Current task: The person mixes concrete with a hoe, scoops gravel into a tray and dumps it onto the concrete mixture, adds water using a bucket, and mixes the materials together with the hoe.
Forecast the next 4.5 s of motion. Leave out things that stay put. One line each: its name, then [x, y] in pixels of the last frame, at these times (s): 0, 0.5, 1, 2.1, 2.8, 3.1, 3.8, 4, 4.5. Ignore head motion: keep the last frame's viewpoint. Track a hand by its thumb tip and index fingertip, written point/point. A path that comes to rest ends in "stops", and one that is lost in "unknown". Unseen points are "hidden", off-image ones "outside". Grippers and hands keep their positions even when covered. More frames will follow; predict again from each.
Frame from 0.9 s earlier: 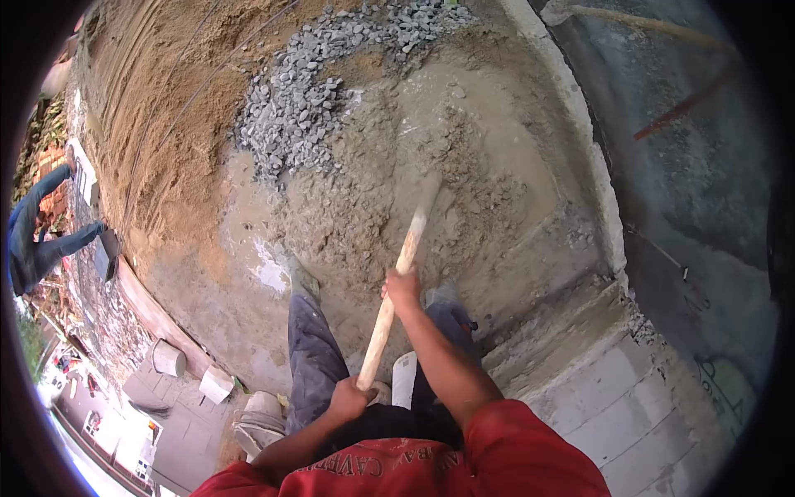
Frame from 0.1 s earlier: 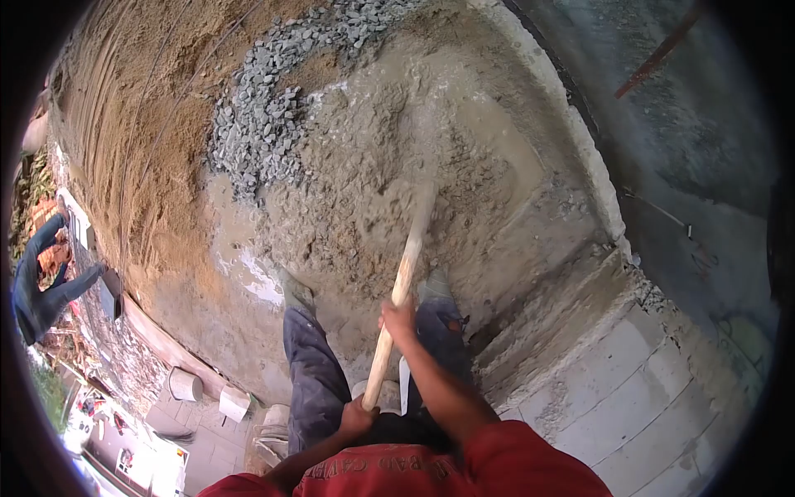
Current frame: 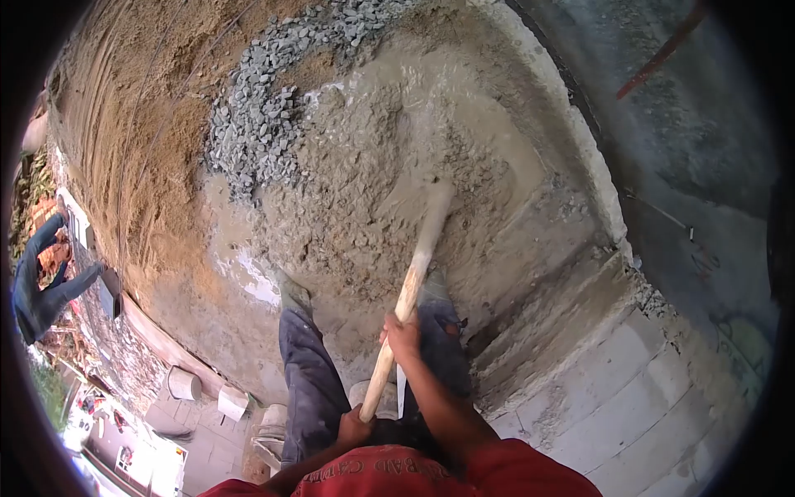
wooden-handled hoe: [414, 280] [473, 181] [435, 318] [383, 178] [354, 63] [295, 148] [295, 87] [274, 167] [371, 194]
left hand: [373, 408]/[368, 399] [377, 291]/[373, 278] [342, 438]/[333, 433] [291, 273]/[290, 271] [322, 211]/[318, 199] [335, 285]/[331, 285] [318, 240]/[310, 235] [325, 295]/[320, 295] [410, 355]/[403, 350]
right hand: [393, 303]/[403, 301] [451, 187]/[462, 187] [418, 311]/[426, 312] [363, 188]/[368, 193] [335, 84]/[355, 76] [295, 168]/[311, 153] [280, 117]/[301, 103] [273, 188]/[287, 174] [358, 229]/[373, 216]

